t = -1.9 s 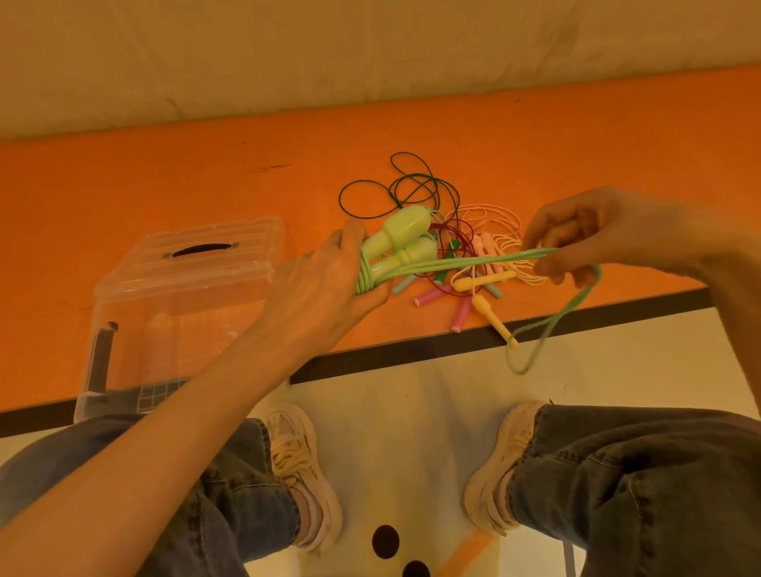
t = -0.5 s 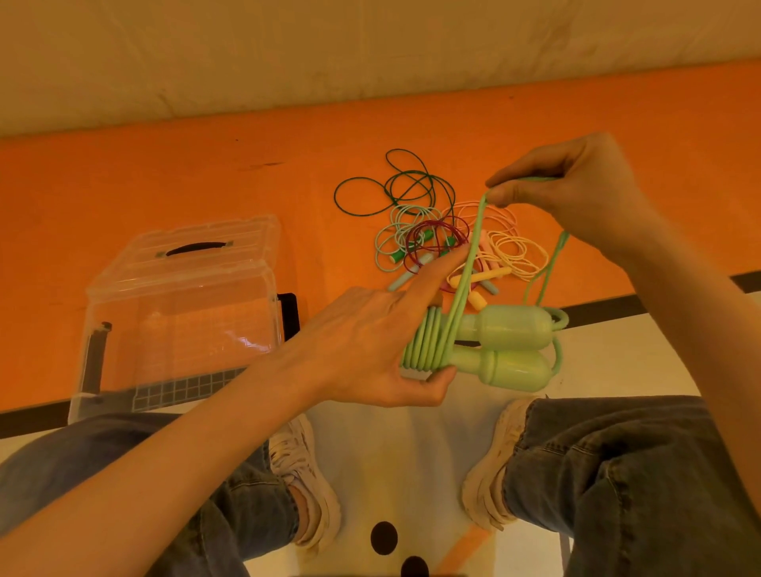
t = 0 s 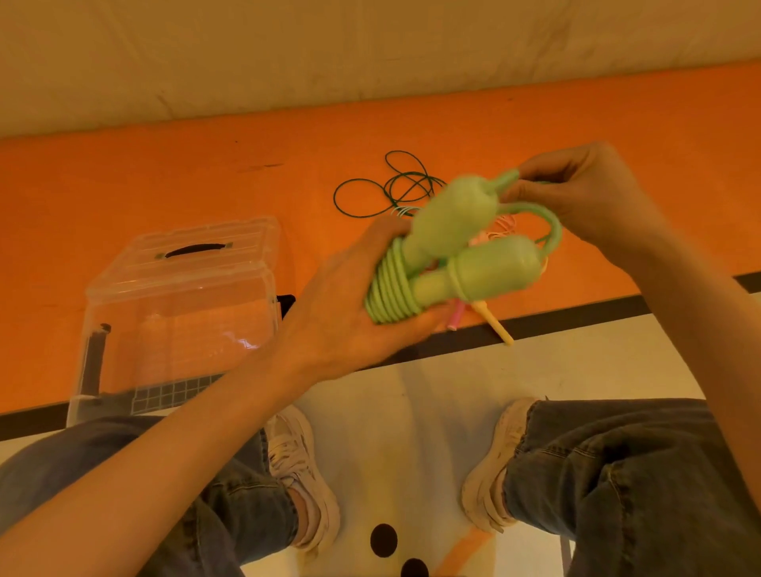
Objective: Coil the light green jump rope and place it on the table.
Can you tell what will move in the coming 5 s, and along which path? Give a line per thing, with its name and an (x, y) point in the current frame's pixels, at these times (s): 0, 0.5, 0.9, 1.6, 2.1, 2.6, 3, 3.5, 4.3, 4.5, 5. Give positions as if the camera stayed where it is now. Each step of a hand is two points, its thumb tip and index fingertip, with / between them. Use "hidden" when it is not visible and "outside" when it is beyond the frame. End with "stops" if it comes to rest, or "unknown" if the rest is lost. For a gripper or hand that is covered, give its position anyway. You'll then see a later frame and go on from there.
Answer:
light green jump rope: (416, 274) (351, 208) (354, 222) (322, 212) (363, 276) (391, 314) (424, 346) (452, 346) (391, 223) (365, 201) (344, 218)
left hand: (450, 306)/(426, 244) (398, 216)/(359, 200) (397, 250)/(349, 212) (362, 246)/(325, 208) (375, 289)/(344, 257) (406, 335)/(377, 297) (435, 374)/(416, 328) (462, 379)/(459, 337) (433, 247)/(393, 193) (405, 223)/(370, 184) (386, 228)/(353, 206)
right hand: (496, 190)/(487, 183) (490, 219)/(484, 224) (493, 263)/(477, 271) (506, 260)/(482, 263) (490, 276)/(473, 275) (511, 200)/(499, 176) (486, 199)/(482, 175) (485, 192)/(484, 180) (491, 199)/(483, 190) (480, 225)/(470, 218) (476, 252)/(459, 257)

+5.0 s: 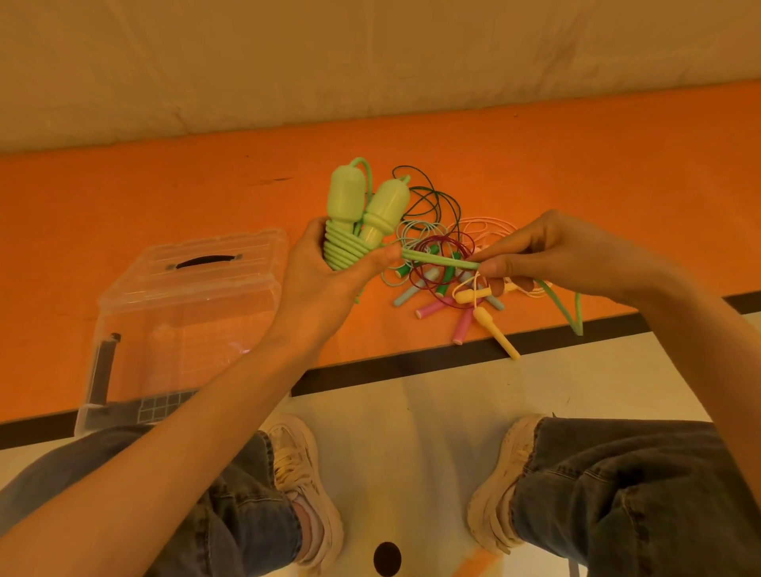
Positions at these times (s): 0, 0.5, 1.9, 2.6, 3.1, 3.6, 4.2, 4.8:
light green jump rope: (354, 236) (323, 226) (420, 354) (447, 354) (457, 354) (453, 336) (409, 255) (382, 225)
left hand: (395, 245)/(363, 224) (362, 245)/(314, 212) (424, 373)/(412, 344) (453, 349)/(454, 336) (477, 355)/(449, 340) (470, 334)/(452, 328) (439, 260)/(423, 222) (415, 236)/(395, 212)
right hand: (483, 270)/(466, 275) (531, 280)/(501, 268) (471, 215)/(461, 194) (481, 207)/(475, 193) (474, 215)/(470, 202) (465, 228)/(461, 220) (445, 290)/(446, 287) (464, 278)/(455, 267)

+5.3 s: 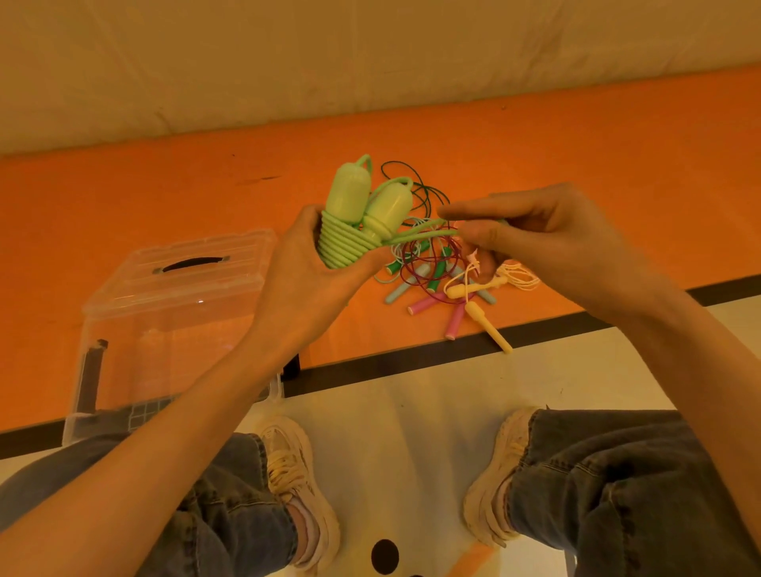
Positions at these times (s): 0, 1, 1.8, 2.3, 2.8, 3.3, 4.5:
light green jump rope: (357, 228) (369, 233) (378, 258) (373, 256) (371, 259) (383, 267) (412, 298)
left hand: (390, 248)/(358, 223) (408, 253)/(390, 236) (395, 264)/(415, 272) (391, 259)/(421, 266) (392, 268)/(415, 272) (398, 271)/(429, 274) (436, 338)/(447, 265)
right hand: (462, 233)/(440, 207) (475, 169)/(446, 173) (461, 215)/(403, 190) (455, 221)/(403, 220) (441, 209)/(434, 218) (451, 206)/(452, 225) (440, 258)/(426, 288)

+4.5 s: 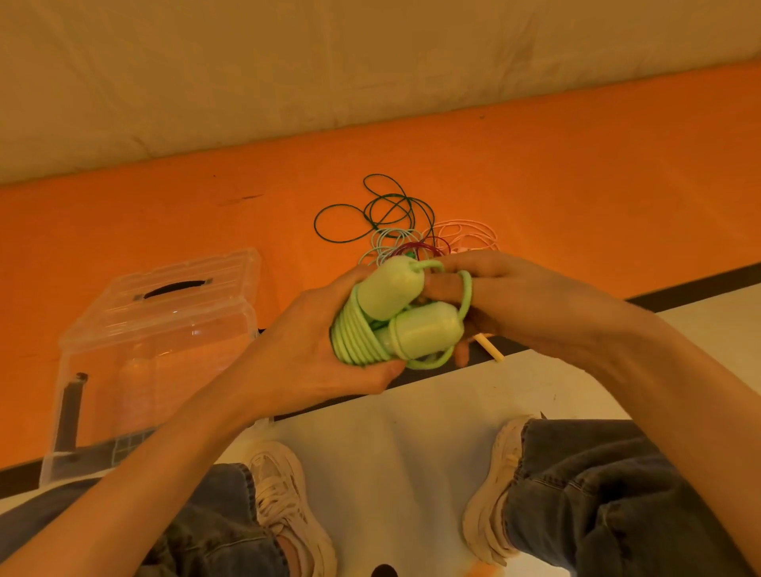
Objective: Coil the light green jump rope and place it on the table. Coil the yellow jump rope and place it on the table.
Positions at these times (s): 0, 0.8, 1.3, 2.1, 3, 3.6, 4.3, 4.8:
light green jump rope: (383, 324) (378, 314) (375, 324) (318, 361) (299, 332) (310, 323) (317, 316) (317, 316)
yellow jump rope: (489, 347) (489, 347) (489, 347) (489, 347) (489, 347) (489, 347) (468, 267) (455, 246)
left hand: (409, 365)/(416, 288) (421, 351)/(416, 280) (419, 356)/(397, 294) (348, 362)/(342, 340) (305, 349)/(290, 340) (319, 342)/(307, 330) (400, 343)/(404, 329) (415, 320)/(415, 325)
right hand: (409, 282)/(397, 312) (533, 159)/(524, 172) (426, 246)/(408, 255) (340, 350)/(343, 352) (303, 350)/(311, 350) (354, 338)/(353, 337) (477, 356)/(484, 346) (412, 381)/(408, 367)

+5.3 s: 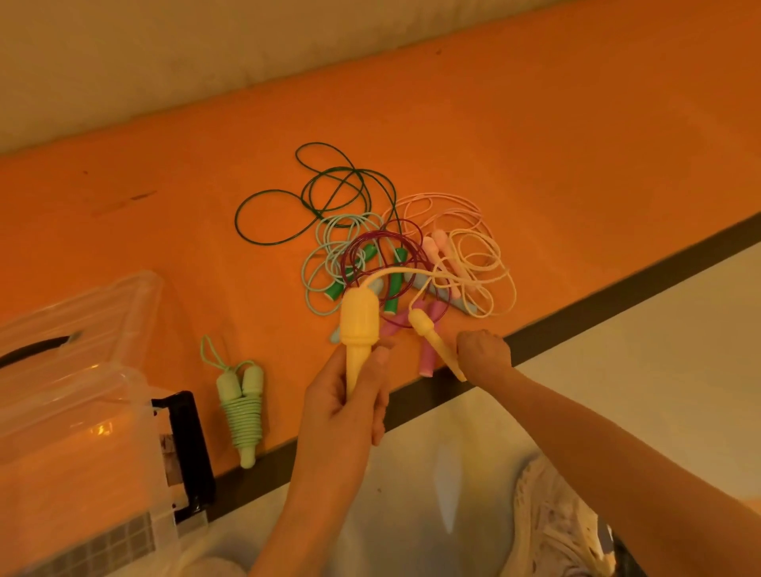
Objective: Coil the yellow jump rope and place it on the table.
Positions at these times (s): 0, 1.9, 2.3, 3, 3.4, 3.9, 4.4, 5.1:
yellow jump rope: (386, 321) (271, 475) (313, 425) (368, 476) (384, 467) (363, 425) (330, 411) (370, 404)

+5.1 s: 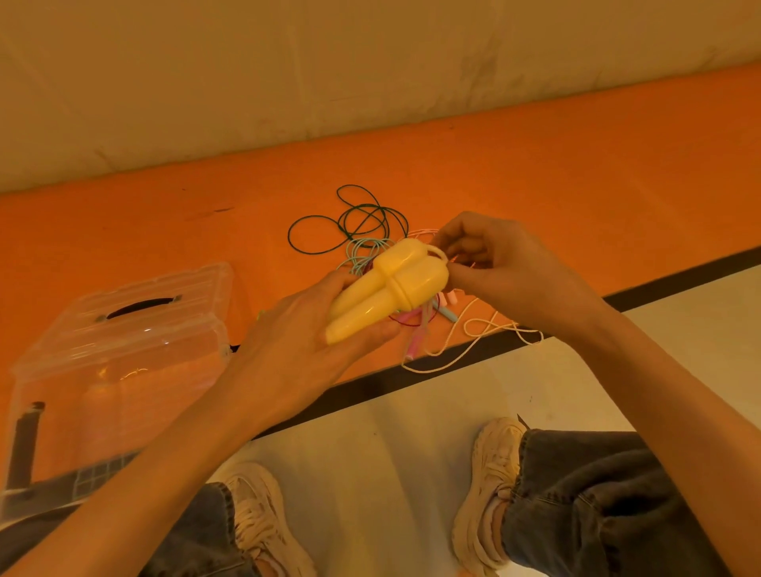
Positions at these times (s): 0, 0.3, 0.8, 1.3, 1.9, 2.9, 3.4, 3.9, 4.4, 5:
yellow jump rope: (390, 288) (398, 287) (413, 286) (405, 294) (400, 286) (400, 288) (404, 276) (405, 273) (407, 273) (401, 240)
left hand: (399, 327)/(381, 294) (405, 327)/(390, 293) (418, 323)/(431, 295) (413, 345)/(380, 325) (407, 329)/(371, 312) (409, 327)/(370, 307) (398, 323)/(398, 292) (395, 312)/(370, 320) (395, 319)/(368, 318) (387, 285)/(378, 285)
right hand: (428, 268)/(425, 252) (443, 261)/(435, 255) (447, 245)/(436, 242) (444, 268)/(441, 261) (460, 256)/(433, 236) (415, 253)/(409, 243) (426, 243)/(423, 233) (426, 237)/(424, 224) (427, 240)/(425, 227) (375, 347)/(355, 310)

